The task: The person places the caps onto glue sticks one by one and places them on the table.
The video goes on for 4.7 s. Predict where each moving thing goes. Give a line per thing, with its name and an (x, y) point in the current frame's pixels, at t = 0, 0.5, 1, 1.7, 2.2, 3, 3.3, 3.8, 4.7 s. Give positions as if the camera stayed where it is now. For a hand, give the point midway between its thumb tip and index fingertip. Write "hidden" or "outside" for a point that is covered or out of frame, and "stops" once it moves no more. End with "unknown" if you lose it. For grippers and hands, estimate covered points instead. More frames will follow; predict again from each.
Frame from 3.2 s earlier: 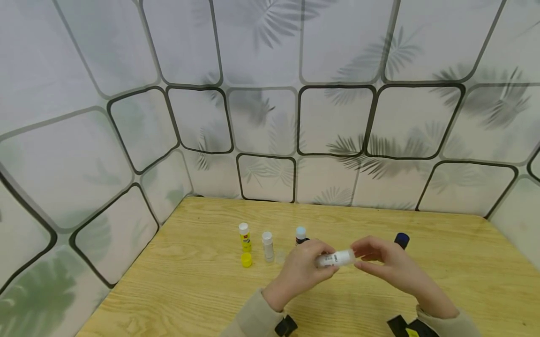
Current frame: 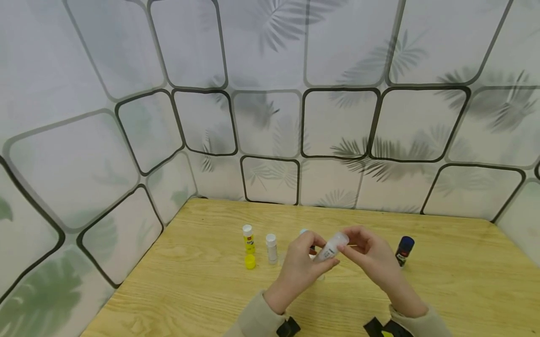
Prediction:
white glue stick: (332, 247) (369, 235) (376, 237) (377, 247) (378, 250) (378, 250) (378, 251) (377, 255) (377, 255)
left hand: (331, 253) (330, 252) (331, 253) (331, 253) (331, 253) (330, 253) (330, 253) (329, 252) (314, 251)
right hand: (339, 238) (379, 223) (383, 226) (380, 238) (380, 240) (379, 241) (379, 240) (380, 237) (379, 230)

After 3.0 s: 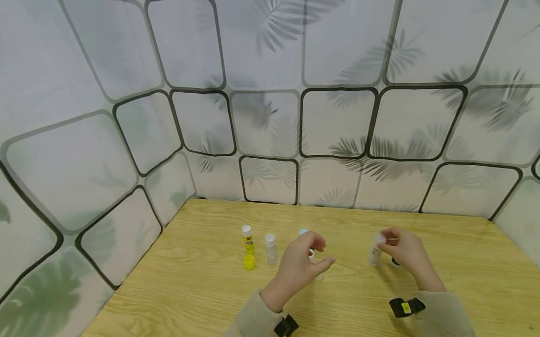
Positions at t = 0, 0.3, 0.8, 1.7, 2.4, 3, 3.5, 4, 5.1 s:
white glue stick: (311, 255) (311, 255) (311, 255) (311, 255) (310, 262) (310, 263) (309, 263) (311, 256) (312, 243)
left hand: (329, 252) (329, 252) (328, 252) (314, 251) (310, 262) (309, 266) (309, 266) (312, 259) (310, 249)
right hand: (378, 240) (378, 239) (379, 236) (378, 229) (375, 230) (373, 230) (372, 230) (371, 230) (359, 236)

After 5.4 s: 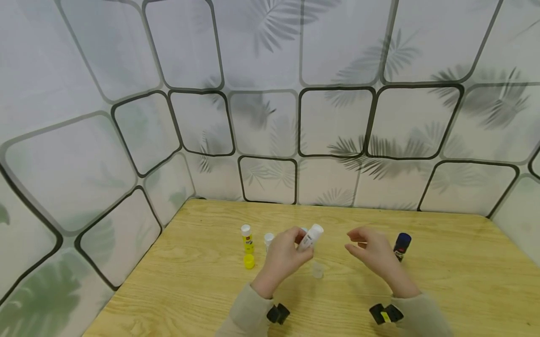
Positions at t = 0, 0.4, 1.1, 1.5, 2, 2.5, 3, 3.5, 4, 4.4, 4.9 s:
white glue stick: (310, 238) (311, 239) (313, 239) (313, 240) (314, 241) (314, 241) (314, 241) (315, 241) (317, 242) (318, 243) (319, 245)
clear plastic cap: (317, 271) (317, 271) (317, 271) (317, 271) (319, 273) (320, 277) (321, 275) (328, 259) (336, 250) (340, 245) (344, 243)
right hand: (346, 240) (332, 247) (317, 263) (315, 270) (317, 276) (318, 281) (320, 276) (326, 261) (333, 250) (335, 246) (337, 243)

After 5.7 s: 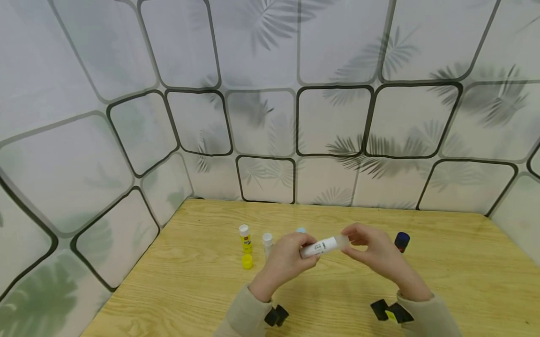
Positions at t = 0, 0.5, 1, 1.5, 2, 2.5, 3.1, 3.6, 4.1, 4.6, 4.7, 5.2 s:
clear plastic cap: (343, 242) (342, 242) (340, 243) (339, 243) (338, 244) (337, 245) (336, 245) (337, 243) (330, 236) (324, 232) stops
right hand: (340, 243) (340, 242) (339, 242) (338, 243) (338, 244) (337, 245) (336, 246) (336, 244) (328, 235) (323, 231) stops

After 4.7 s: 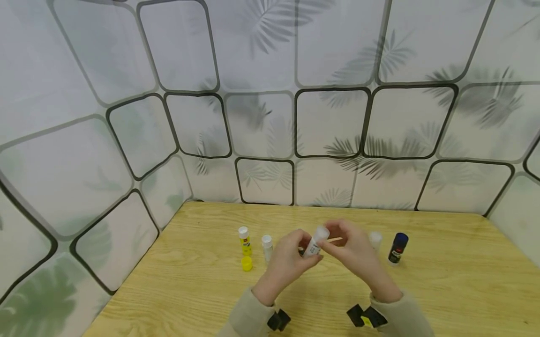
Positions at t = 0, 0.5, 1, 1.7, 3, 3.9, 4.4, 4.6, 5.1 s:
white glue stick: (316, 242) (318, 241) (339, 234) (343, 242) (345, 246) stops
clear plastic cap: (323, 232) (326, 232) (344, 225) (345, 232) stops
right hand: (319, 233) (322, 233) (341, 225) (344, 232) (345, 235) (345, 232) (348, 227) stops

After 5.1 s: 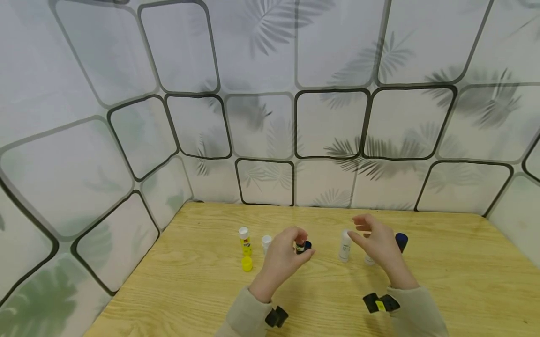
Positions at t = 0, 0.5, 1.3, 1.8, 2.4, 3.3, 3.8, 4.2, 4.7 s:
dark blue glue stick with pale blue tip: (300, 247) (300, 247) (302, 241) (303, 242) (307, 239) (299, 233) stops
left hand: (310, 244) (307, 229) (304, 239) (304, 243) (309, 240) (303, 235) stops

